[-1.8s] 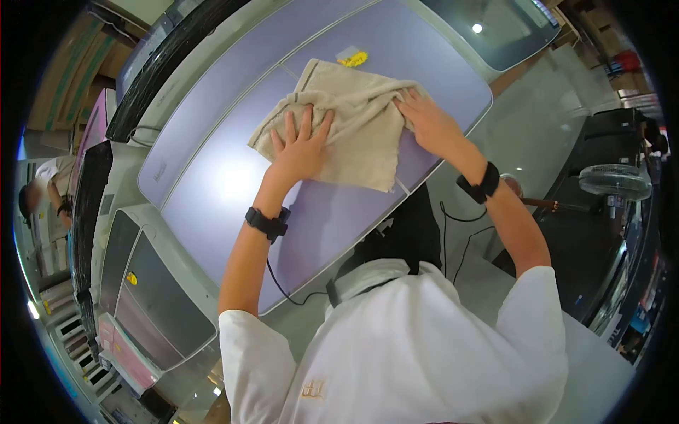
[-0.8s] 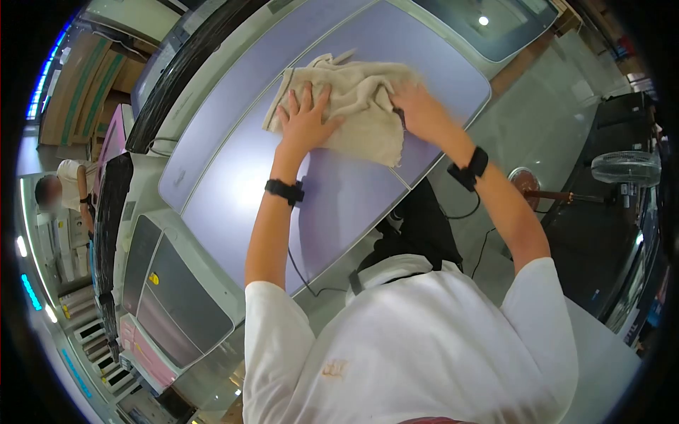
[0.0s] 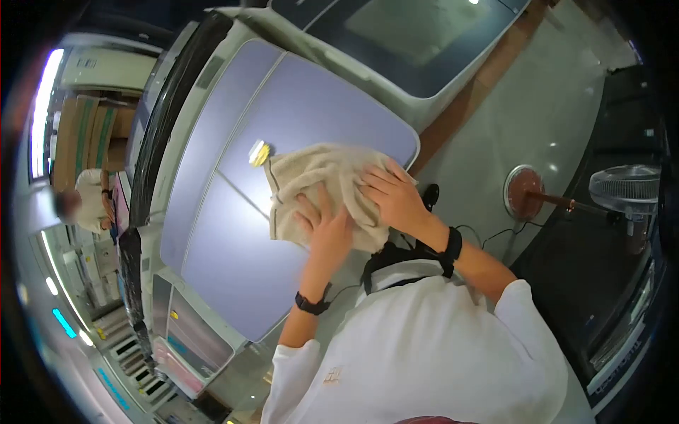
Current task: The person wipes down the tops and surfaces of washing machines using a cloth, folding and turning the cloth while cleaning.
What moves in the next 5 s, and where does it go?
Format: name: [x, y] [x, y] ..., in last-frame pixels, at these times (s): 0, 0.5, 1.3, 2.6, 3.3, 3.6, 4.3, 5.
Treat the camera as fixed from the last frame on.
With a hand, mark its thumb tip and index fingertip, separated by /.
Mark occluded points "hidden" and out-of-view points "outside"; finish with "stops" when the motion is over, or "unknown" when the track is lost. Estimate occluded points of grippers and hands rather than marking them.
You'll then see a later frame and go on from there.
beige cleaning cloth: [329, 189] [404, 67] [454, 11] [473, 18] [443, 23] [435, 22] [465, 6] outside
left hand: [346, 222]/[344, 197] [435, 108]/[425, 85] [468, 42]/[457, 17] [492, 56]/[470, 41] [468, 55]/[446, 35] [443, 43]/[421, 23] [501, 40]/[485, 14] [521, 16]/outside
right hand: [376, 199]/[364, 187] [474, 80]/[462, 61] [509, 10]/outside [504, 37]/[482, 13] [482, 35]/[458, 17] [460, 34]/[440, 16] [494, 13]/outside outside

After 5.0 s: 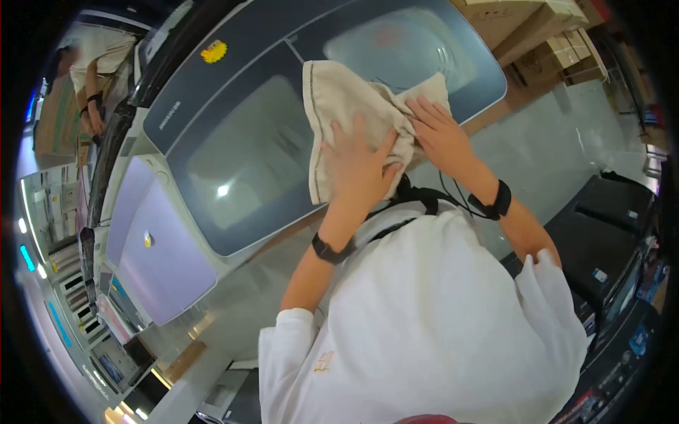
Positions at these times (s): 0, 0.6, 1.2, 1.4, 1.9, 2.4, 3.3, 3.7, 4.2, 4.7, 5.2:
beige cleaning cloth: [363, 119] [401, 116] [385, 123] [350, 141] [259, 207] [241, 211] [322, 148] [359, 126] [375, 124] [383, 123] [418, 116]
left hand: [394, 168]/[394, 131] [423, 163]/[426, 124] [404, 165]/[402, 134] [373, 177]/[360, 150] [279, 231]/[260, 220] [257, 226]/[239, 217] [354, 164]/[344, 134] [368, 161]/[359, 134] [378, 139]/[363, 117] [389, 156]/[375, 132] [416, 139]/[404, 112]
right hand: [418, 133]/[406, 114] [455, 124]/[446, 105] [453, 123]/[439, 104] [409, 133]/[392, 116] [305, 220]/[284, 216] [286, 224]/[267, 217] [374, 145]/[361, 129] [402, 107]/[389, 90] [408, 103]/[399, 88] [416, 113]/[407, 100] [466, 114]/[454, 95]

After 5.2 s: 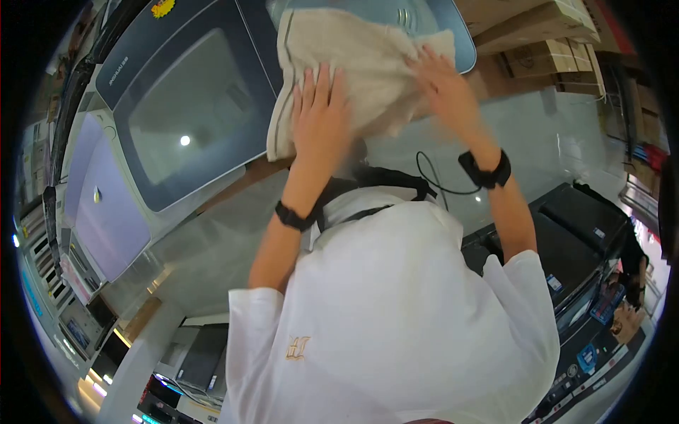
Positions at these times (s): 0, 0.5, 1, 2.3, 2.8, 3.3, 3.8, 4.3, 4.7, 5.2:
beige cleaning cloth: [355, 76] [355, 69] [327, 47] [192, 166] [199, 175] [270, 163] [368, 138] [487, 134] [534, 201] [550, 264]
left hand: [348, 101]/[338, 70] [345, 98]/[334, 65] [301, 43]/[283, 21] [186, 187]/[167, 168] [198, 189]/[180, 173] [259, 163]/[234, 139] [374, 148]/[375, 117] [462, 164]/[481, 142] [523, 191]/[539, 185] [549, 249]/[558, 253]
right hand: [417, 82]/[406, 59] [403, 86]/[387, 69] [332, 24]/[324, 21] [220, 151]/[200, 141] [225, 170]/[206, 162] [306, 134]/[293, 117] [400, 144]/[400, 130] [477, 164]/[489, 148] [522, 224]/[533, 221] [531, 280]/[539, 279]

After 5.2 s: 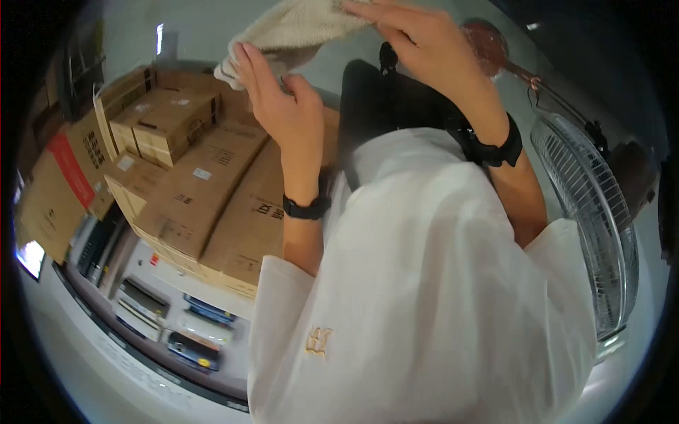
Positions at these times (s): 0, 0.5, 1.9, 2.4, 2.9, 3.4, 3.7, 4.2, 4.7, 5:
beige cleaning cloth: [292, 32] hidden hidden hidden hidden outside [469, 123] [491, 232] [533, 268] [547, 281]

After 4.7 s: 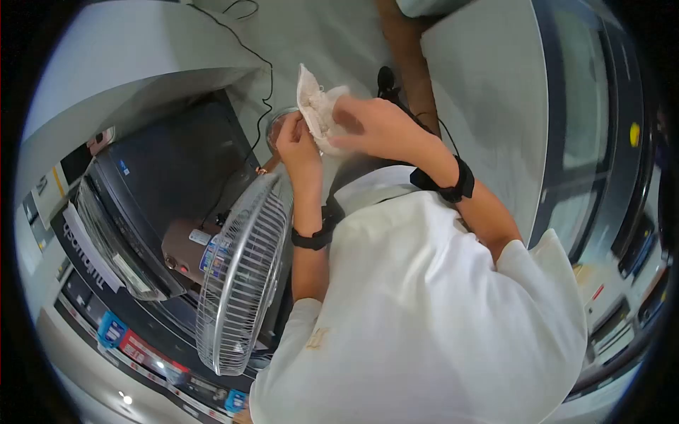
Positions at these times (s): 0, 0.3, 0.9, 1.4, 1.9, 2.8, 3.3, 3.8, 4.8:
beige cleaning cloth: [324, 111] [289, 19] hidden hidden hidden hidden hidden hidden hidden
left hand: [302, 113]/[308, 110] [272, 34]/[278, 32] unknown
right hand: [335, 139]/[343, 123] [320, 27]/[320, 16] unknown

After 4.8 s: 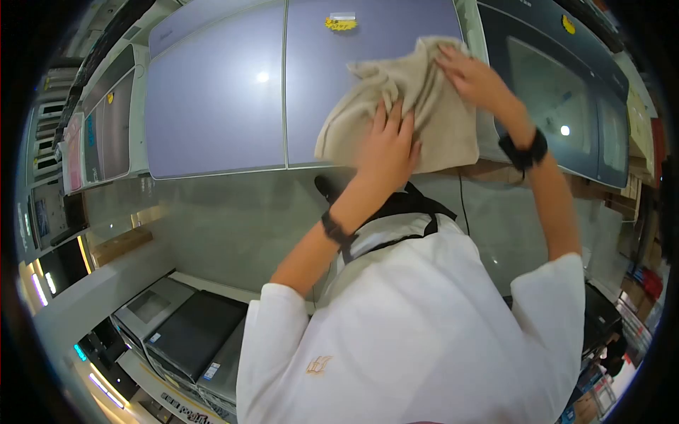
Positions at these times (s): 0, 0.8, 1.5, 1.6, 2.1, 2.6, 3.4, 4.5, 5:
beige cleaning cloth: [403, 106] [300, 140] [261, 129] [247, 118] [177, 152] [163, 154] [170, 113] [255, 120] [294, 84]
left hand: [413, 142]/[410, 110] [291, 165]/[285, 150] [235, 138]/[232, 124] [213, 121]/[214, 108] [169, 166]/[167, 150] [159, 177]/[155, 158] [157, 124]/[164, 107] [227, 158]/[256, 145] [282, 111]/[296, 96]
right hand: [449, 70]/[434, 56] [350, 134]/[328, 131] [278, 81]/[262, 86] [248, 83]/[238, 86] [198, 136]/[187, 138] [185, 146]/[179, 146] [176, 80]/[171, 78] [283, 148]/[281, 139] [330, 101]/[325, 90]

